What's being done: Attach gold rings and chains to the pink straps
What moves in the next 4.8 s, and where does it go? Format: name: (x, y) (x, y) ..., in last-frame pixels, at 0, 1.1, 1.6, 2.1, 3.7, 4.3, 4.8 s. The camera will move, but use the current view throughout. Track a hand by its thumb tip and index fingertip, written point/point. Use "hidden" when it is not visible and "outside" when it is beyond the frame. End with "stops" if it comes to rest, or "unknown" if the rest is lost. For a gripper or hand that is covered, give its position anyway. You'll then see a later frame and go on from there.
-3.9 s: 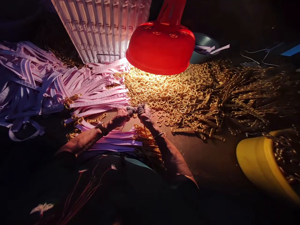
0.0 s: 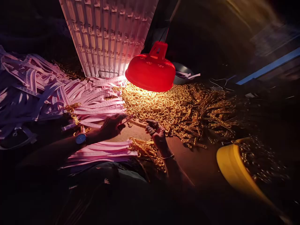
pink strap: (121, 122) hidden (97, 128) (100, 128) (98, 129) (96, 134) (96, 130)
gold chain: (138, 124) hidden (102, 115) (131, 120) (129, 120) (130, 121) (130, 122)
gold ring: hidden hidden (149, 101) (140, 117) (131, 119) (131, 119) (131, 121)
right hand: (147, 126)/(146, 122) (138, 99)/(136, 98) (145, 100)/(145, 103) (138, 113)/(137, 117) (132, 119)/(131, 122) (132, 119)/(131, 121) (130, 121)/(132, 124)

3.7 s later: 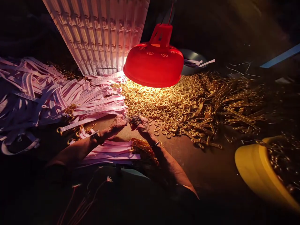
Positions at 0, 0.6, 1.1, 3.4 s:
gold chain: (130, 121) (131, 122) (131, 123) (135, 140)
gold ring: (132, 120) (131, 119) (133, 121) (132, 140)
left hand: (128, 123)/(128, 123) (130, 126)/(129, 124) (131, 124)/(128, 124) (132, 142)/(125, 144)

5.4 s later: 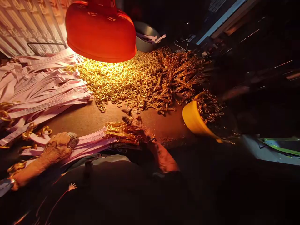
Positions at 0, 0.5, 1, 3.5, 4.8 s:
pink strap: hidden hidden hidden (67, 117) (61, 127)
gold chain: hidden hidden (162, 89) (84, 110) (94, 110)

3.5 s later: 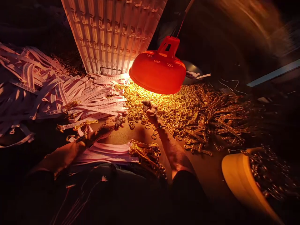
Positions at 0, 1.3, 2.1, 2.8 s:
pink strap: (107, 123) (100, 129) (97, 127) (116, 134)
gold chain: (120, 121) (127, 124) (133, 123) (133, 117)
left hand: (126, 119)/(126, 120) (129, 122)/(130, 122) (130, 127)/(129, 126) (133, 121)/(130, 125)
right hand: (141, 104)/(138, 102) (136, 119)/(130, 120) (131, 123)/(133, 126) (137, 113)/(135, 116)

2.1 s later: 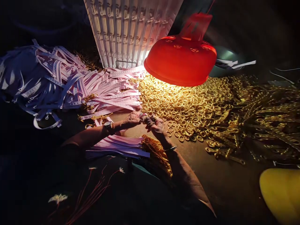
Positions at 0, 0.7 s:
pink strap: (111, 120) (128, 129)
gold chain: (146, 119) (146, 113)
left hand: (142, 123)/(141, 122) (146, 117)/(142, 121)
right hand: (144, 119)/(146, 122) (151, 109)/(149, 112)

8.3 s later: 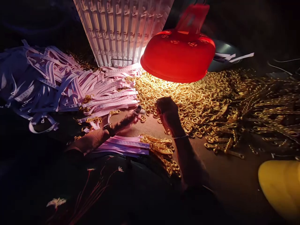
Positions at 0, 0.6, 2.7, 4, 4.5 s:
gold chain: (142, 116) (140, 115) (139, 150) (156, 142) hidden
gold ring: hidden (147, 115) (139, 149) hidden hidden
gold chain: hidden hidden hidden (234, 140) (226, 144)
right hand: (159, 99)/(159, 104) (148, 112)/(148, 118) (133, 151)/(138, 156) (217, 142)/(219, 143) (186, 128)/(186, 130)

